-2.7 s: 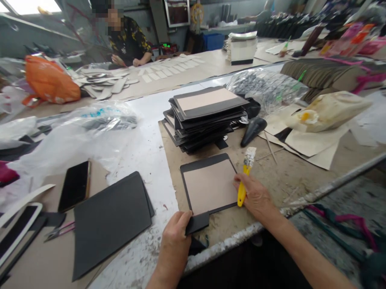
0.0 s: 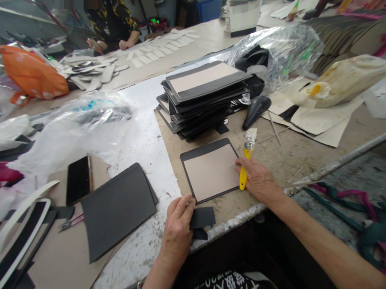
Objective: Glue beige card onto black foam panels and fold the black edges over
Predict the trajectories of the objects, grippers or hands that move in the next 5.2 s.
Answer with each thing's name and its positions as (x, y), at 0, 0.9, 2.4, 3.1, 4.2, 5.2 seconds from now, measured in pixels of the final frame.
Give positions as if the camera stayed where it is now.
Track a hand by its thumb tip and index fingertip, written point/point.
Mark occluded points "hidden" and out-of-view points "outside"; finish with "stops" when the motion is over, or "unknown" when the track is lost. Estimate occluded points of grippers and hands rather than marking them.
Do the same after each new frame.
yellow-handled glue brush: (246, 159) (258, 160) (262, 180) (259, 165) (256, 160) (258, 158)
right hand: (238, 168)/(234, 164) (250, 163)/(245, 159) (257, 184)/(246, 179) (243, 169)/(246, 165) (242, 166)/(244, 162) (242, 166)/(242, 163)

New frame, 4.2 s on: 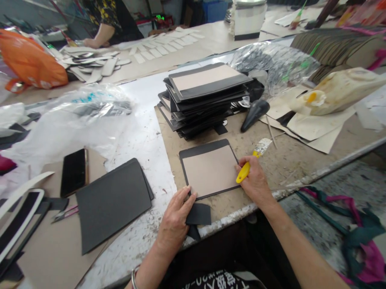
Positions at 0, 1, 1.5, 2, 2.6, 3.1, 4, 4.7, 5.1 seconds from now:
yellow-handled glue brush: (252, 161) (253, 160) (254, 163) (254, 164) (253, 164) (241, 148) (232, 137) (235, 136) (232, 137)
bunch of black strips: (198, 215) (198, 215) (199, 214) (194, 200) (194, 202) (194, 200) (194, 200) (194, 201) (186, 201)
left hand: (179, 212)/(197, 195) (178, 212)/(197, 194) (178, 214)/(197, 194) (175, 208)/(189, 182) (173, 207)/(191, 182) (174, 204)/(191, 183) (174, 204)/(190, 181) (175, 202)/(191, 181) (174, 205)/(189, 183)
right hand: (238, 167)/(240, 163) (238, 167)/(238, 164) (237, 167)/(239, 167) (238, 168)/(238, 168) (237, 167)/(238, 167) (234, 156)/(229, 152) (220, 146)/(223, 144) stops

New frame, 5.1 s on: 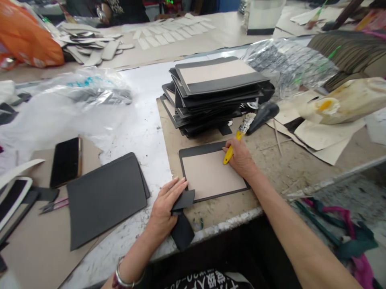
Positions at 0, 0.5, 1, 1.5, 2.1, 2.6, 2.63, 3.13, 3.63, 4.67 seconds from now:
yellow-handled glue brush: (237, 139) (255, 150) (269, 217) (236, 203) (266, 201) (278, 210) (276, 208) (254, 214) (222, 223) (319, 267)
bunch of black strips: (183, 203) (188, 220) (191, 221) (189, 227) (188, 227) (190, 224) (190, 224) (189, 225) (189, 226) (169, 230)
left hand: (171, 205)/(189, 184) (171, 215)/(193, 196) (171, 218)/(193, 200) (172, 219)/(193, 203) (170, 216)/(193, 202) (170, 216)/(192, 203) (170, 216)/(193, 203) (172, 213)/(193, 202) (171, 216)/(193, 203) (201, 240)/(198, 219)
right hand: (226, 148)/(227, 148) (246, 150)/(247, 140) (256, 207)/(239, 198) (228, 197)/(224, 194) (260, 194)/(255, 191) (261, 203)/(253, 193) (258, 205)/(251, 195) (245, 210)/(237, 200) (217, 213)/(210, 205) (325, 262)/(294, 252)

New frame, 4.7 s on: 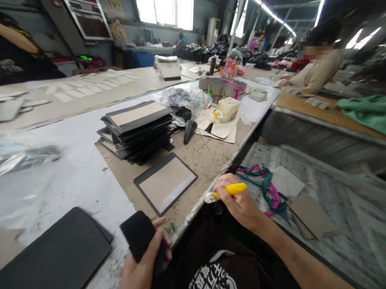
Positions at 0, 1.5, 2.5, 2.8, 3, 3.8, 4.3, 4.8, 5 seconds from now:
yellow-handled glue brush: (224, 191) (202, 189) (198, 172) stops
bunch of black strips: (141, 235) (138, 225) (147, 198) (148, 194) (151, 196) (154, 197) stops
single black strip: hidden (172, 205) (175, 190) (174, 188) (175, 190) stops
left hand: (167, 224)/(166, 217) (157, 220)/(154, 235) (161, 203)/(159, 211) (159, 203)/(157, 209) (160, 205)/(158, 212) (162, 204)/(160, 209) stops
right hand: (222, 186)/(217, 193) (191, 191)/(196, 195) (194, 175)/(198, 175) stops

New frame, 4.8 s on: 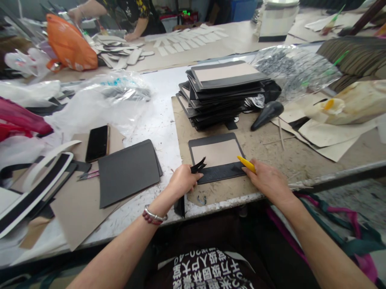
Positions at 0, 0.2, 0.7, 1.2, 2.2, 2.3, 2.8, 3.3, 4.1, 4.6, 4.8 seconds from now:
yellow-handled glue brush: (249, 165) (249, 165) (248, 163) (231, 175) (260, 164) (256, 162) (265, 166) (286, 185) (281, 175) (250, 173) (240, 173)
black panel with beige card: (217, 156) (217, 156) (217, 156) (217, 156) (217, 156) (217, 156) (219, 154) (219, 160) (210, 158) (207, 161) (206, 162)
bunch of black strips: (198, 166) (197, 166) (196, 165) (206, 198) (204, 196) (204, 198) (201, 196) (193, 217) (178, 180) (181, 180) (182, 178)
single black strip: (221, 172) (220, 173) (221, 172) (221, 171) (221, 171) (221, 171) (223, 170) (226, 184) (223, 182) (217, 182) (215, 182)
left hand: (201, 175)/(198, 177) (201, 174)/(198, 177) (197, 173)/(195, 174) (188, 192)/(206, 179) (185, 193)/(207, 178) (185, 192)/(206, 179) (185, 192)/(204, 180) (199, 177)/(193, 186) (204, 180)/(194, 172) (205, 180)/(198, 174) (207, 180)/(199, 176)
right hand: (246, 168)/(249, 168) (245, 168)/(249, 168) (245, 168)/(250, 168) (236, 176)/(230, 170) (253, 165)/(251, 166) (250, 165)/(249, 166) (245, 159)/(253, 170) (261, 168)/(270, 183) (256, 164)/(261, 173) (243, 171)/(238, 166) (241, 175)/(233, 168)

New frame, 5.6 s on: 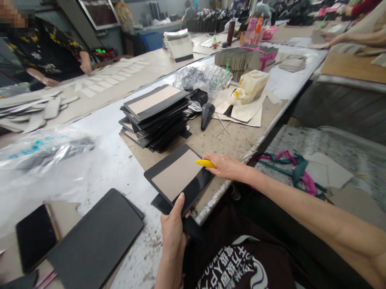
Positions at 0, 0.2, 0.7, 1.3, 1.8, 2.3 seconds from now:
yellow-handled glue brush: (209, 164) (209, 162) (210, 164) (213, 163) (226, 168) (225, 167)
black panel with beige card: (179, 178) (179, 178) (179, 178) (181, 177) (183, 175) (184, 169)
bunch of black strips: (163, 206) (163, 204) (163, 205) (160, 206) (159, 206) (154, 205)
left hand: (186, 193)/(180, 192) (186, 192)/(180, 193) (186, 193)/(179, 195) (182, 193)/(178, 196) (180, 194)/(178, 200) (176, 195)/(175, 196)
right hand: (208, 168)/(203, 163) (207, 168)/(204, 162) (207, 171)/(206, 163) (208, 169)/(207, 160) (208, 167)/(219, 169) (206, 168)/(217, 169)

